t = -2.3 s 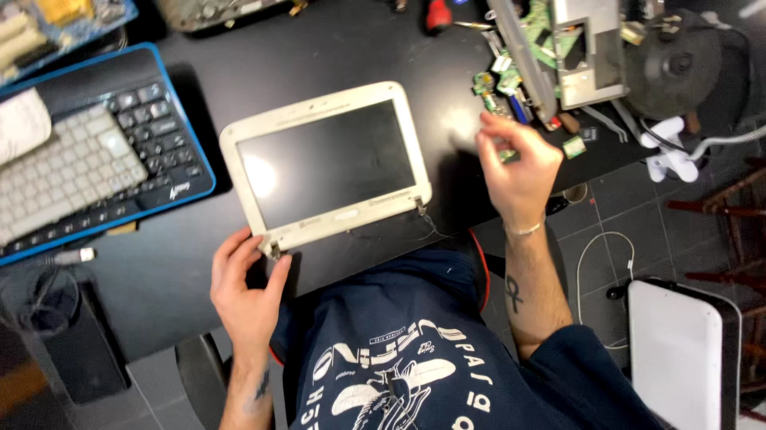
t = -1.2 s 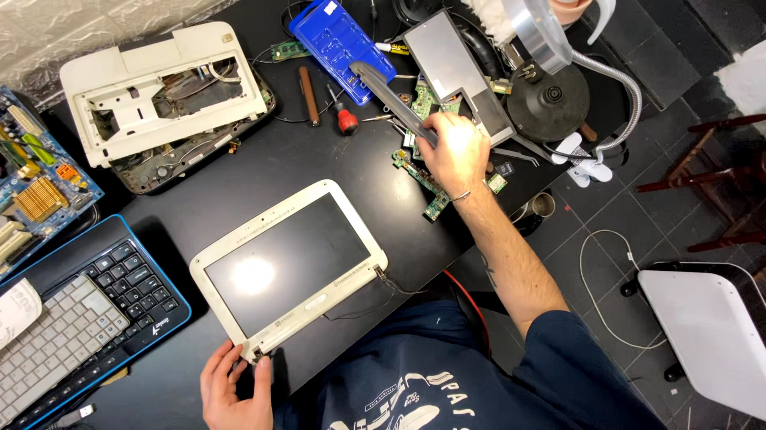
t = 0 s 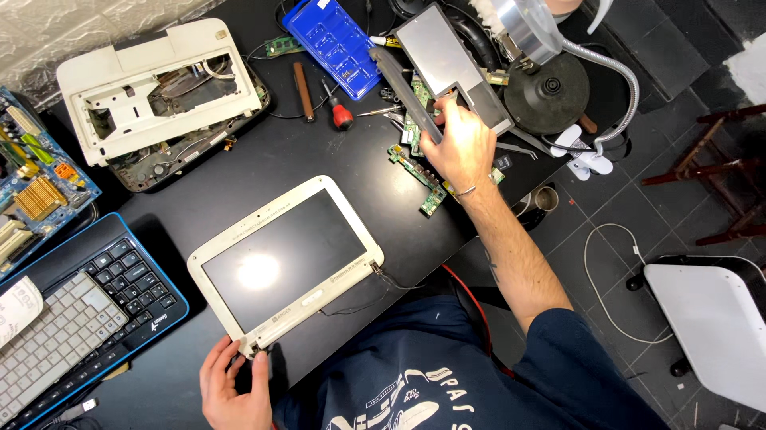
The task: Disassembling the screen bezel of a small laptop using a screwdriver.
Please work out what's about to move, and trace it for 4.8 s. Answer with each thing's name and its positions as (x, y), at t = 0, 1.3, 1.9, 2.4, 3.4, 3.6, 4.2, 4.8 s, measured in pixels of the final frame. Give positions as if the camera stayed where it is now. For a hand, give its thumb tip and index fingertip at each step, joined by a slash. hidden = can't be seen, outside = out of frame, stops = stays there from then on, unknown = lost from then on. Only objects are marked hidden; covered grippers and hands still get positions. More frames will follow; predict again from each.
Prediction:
blue compartment screw tray: (335, 47) (320, 31) (292, 14) (253, 27) (229, 222) (228, 254) (243, 248) (265, 228)
clear plastic tray lid: (335, 47) (320, 29) (292, 13) (253, 26) (229, 222) (228, 254) (243, 248) (265, 228)
long grey plastic cover strip: (405, 93) hidden hidden hidden (415, 123) stops
left hand: (258, 352)/(238, 342) (260, 351)/(236, 344) (257, 354)/(236, 344) (259, 357)/(253, 351) (253, 378)/(239, 378) (222, 346)/(177, 327) (227, 296)/(172, 264) (221, 271)/(191, 234)
right hand: (429, 134)/(438, 110) (326, 80)/(347, 29) (309, 62)/(326, 13) (284, 76)/(293, 24) (276, 231)/(231, 186) (283, 262)/(233, 215) (327, 230)/(318, 184) (349, 214)/(339, 195)

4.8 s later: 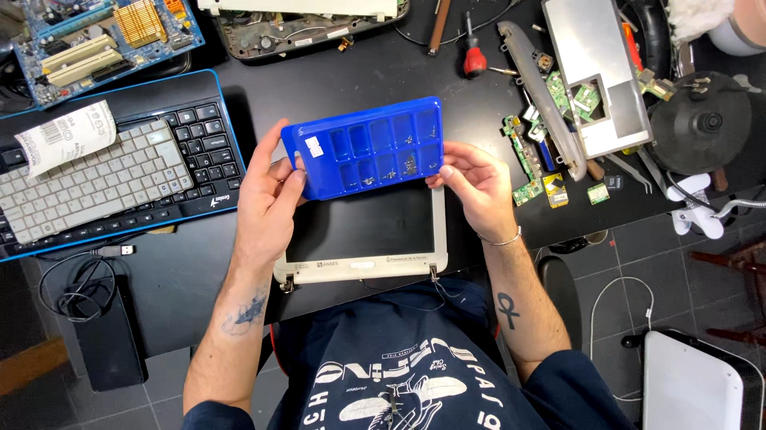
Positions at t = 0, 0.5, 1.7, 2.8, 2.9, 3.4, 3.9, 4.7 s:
blue compartment screw tray: (364, 148) (366, 147) (373, 146) (384, 155) (387, 152) (388, 159) (388, 155) (374, 200)
clear plastic tray lid: (364, 148) (366, 147) (373, 146) (384, 155) (387, 152) (388, 159) (390, 154) (374, 200)
left hand: (298, 174)/(283, 124) (296, 171)/(281, 122) (302, 173)/(299, 124) (378, 214)/(355, 126) (380, 204)/(359, 125) (390, 209)/(363, 136) (399, 198)/(387, 113) (437, 172)/(445, 161)
right hand: (442, 169)/(439, 144) (443, 167)/(440, 144) (444, 172)/(442, 154) (450, 161)/(455, 148) (452, 159)/(457, 146) (452, 158)/(456, 143) (445, 162)/(448, 150) (446, 164)/(449, 150)

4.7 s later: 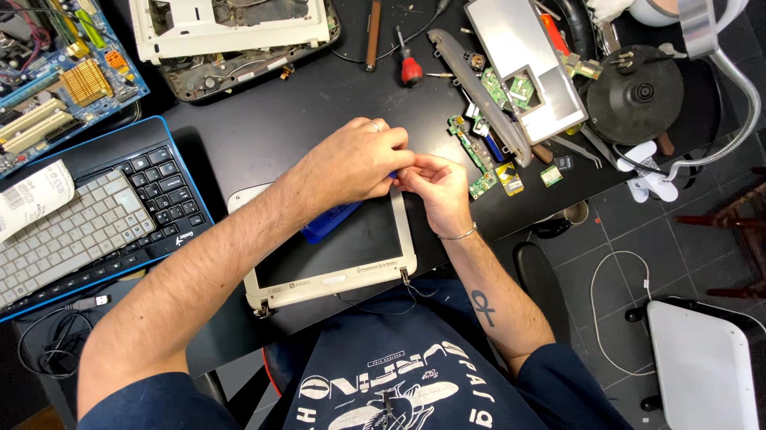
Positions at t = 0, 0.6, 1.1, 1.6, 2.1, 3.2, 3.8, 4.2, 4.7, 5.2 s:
blue compartment screw tray: (335, 216) (340, 215) (337, 218) (341, 217) (346, 211) (362, 179) (384, 158) (396, 149) (389, 134) (357, 129)
clear plastic tray lid: (335, 216) (341, 215) (339, 218) (344, 217) (348, 211) (300, 224) (237, 148) (263, 139) (298, 130) (276, 107)
left hand: (391, 181)/(396, 169) (400, 182)/(402, 174) (399, 188)/(408, 174) (409, 175)/(410, 165) (412, 166)/(408, 155) (341, 183)/(297, 183) (249, 180)/(182, 177) (282, 183)/(238, 176) (287, 173)/(274, 164) (346, 186)/(318, 93)
right hand: (399, 171)/(401, 158) (402, 172)/(410, 148) (400, 175)/(414, 148) (405, 173)/(419, 153) (401, 168)/(410, 148) (412, 163)/(416, 149) (443, 155)/(449, 143) (457, 150)/(464, 137) (451, 140)/(459, 128) (420, 134)/(428, 123)

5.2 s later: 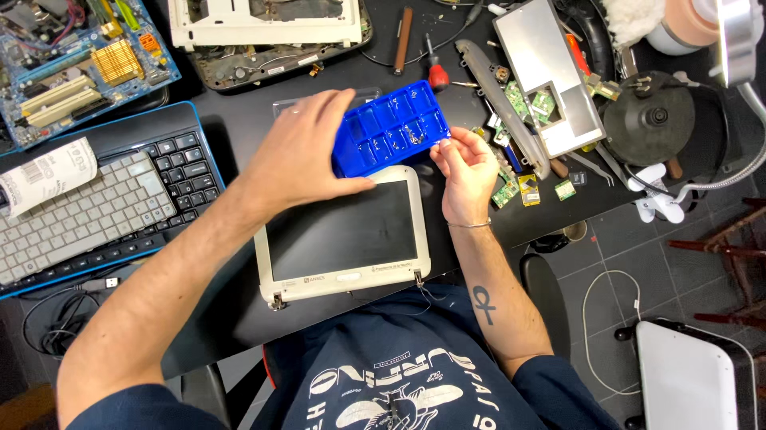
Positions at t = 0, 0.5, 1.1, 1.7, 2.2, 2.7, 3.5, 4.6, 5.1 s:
blue compartment screw tray: (382, 131) (359, 124) (329, 124) (336, 124) (338, 119) (325, 125) stops
blue-handled screwdriver: (512, 156) (512, 156) (512, 156) (512, 156) (512, 156) (512, 156) (512, 156) hidden (528, 188)
left hand: (373, 185)/(354, 93) (349, 171)/(349, 78) (320, 157)/(325, 76) (331, 160)/(335, 79) (346, 159)/(339, 73) (442, 113)/(447, 97) (501, 161)/(511, 156) (530, 163)/(525, 163) (531, 176)/(525, 173)
right hand: (444, 141)/(451, 131) (416, 147)/(424, 135) (426, 175)/(432, 161) (420, 183)/(423, 167) (418, 181)/(420, 178) (421, 179)/(422, 181) (528, 185)/(531, 186) (492, 192)/(511, 190) (523, 190)/(542, 187)

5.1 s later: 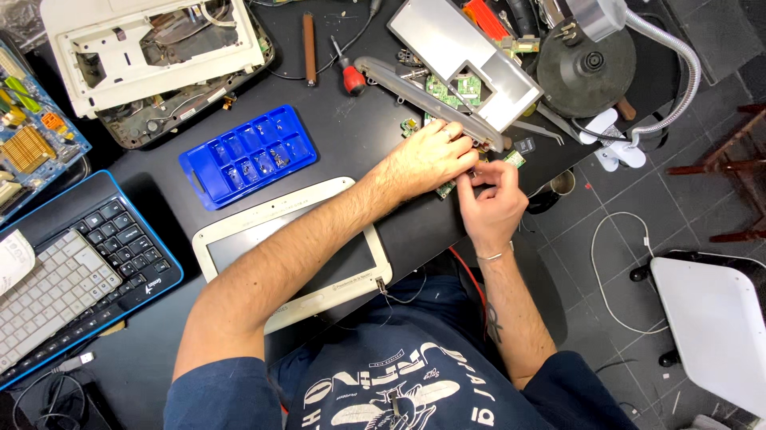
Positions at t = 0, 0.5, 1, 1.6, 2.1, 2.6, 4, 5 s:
blue-handled screwdriver: (474, 168) (476, 172) (474, 159) (480, 165) (374, 180) (375, 136) (365, 111) (346, 129)
left hand: (470, 158)/(464, 156) (466, 154)/(460, 156) (448, 136)/(448, 137) (390, 158)/(406, 124) (242, 347)/(218, 322) (277, 329)/(237, 307) (288, 327)/(237, 303) (266, 336)/(232, 299)
right hand: (466, 174)/(482, 167) (465, 166)/(473, 155) (477, 167)/(488, 160) (499, 177)/(510, 175) (383, 172)/(397, 162) (366, 146)/(386, 131) (352, 118)/(371, 108) (317, 126)/(333, 114)

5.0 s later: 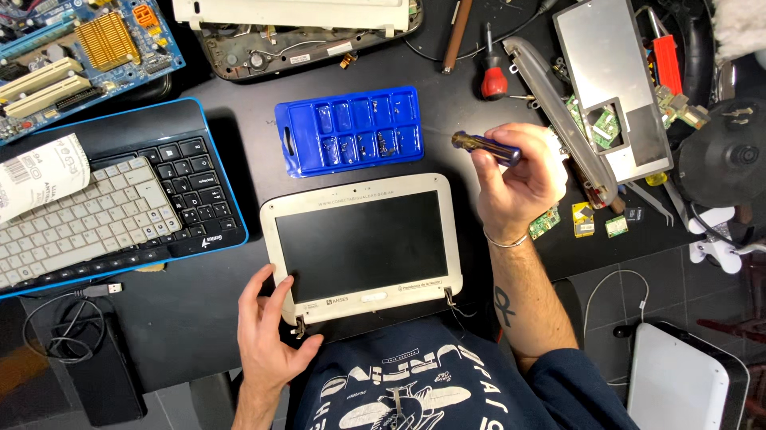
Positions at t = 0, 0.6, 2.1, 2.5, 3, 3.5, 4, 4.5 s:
blue-handled screwdriver: (482, 146) (512, 170) (505, 176) stops
left hand: (321, 334)/(289, 279) (346, 256)/(347, 253) (346, 89)/(362, 105) (360, 107)/(361, 107) (351, 125)/(367, 117) (371, 81)/(372, 95) (354, 94)/(369, 113) (369, 89)/(367, 102)
right hand: (479, 149)/(495, 137) (493, 162)/(515, 139) (484, 181)/(500, 151) (481, 178)/(496, 150) (480, 173)/(496, 148) (478, 174)/(494, 148) (479, 173)/(495, 148) (486, 176)/(499, 147)

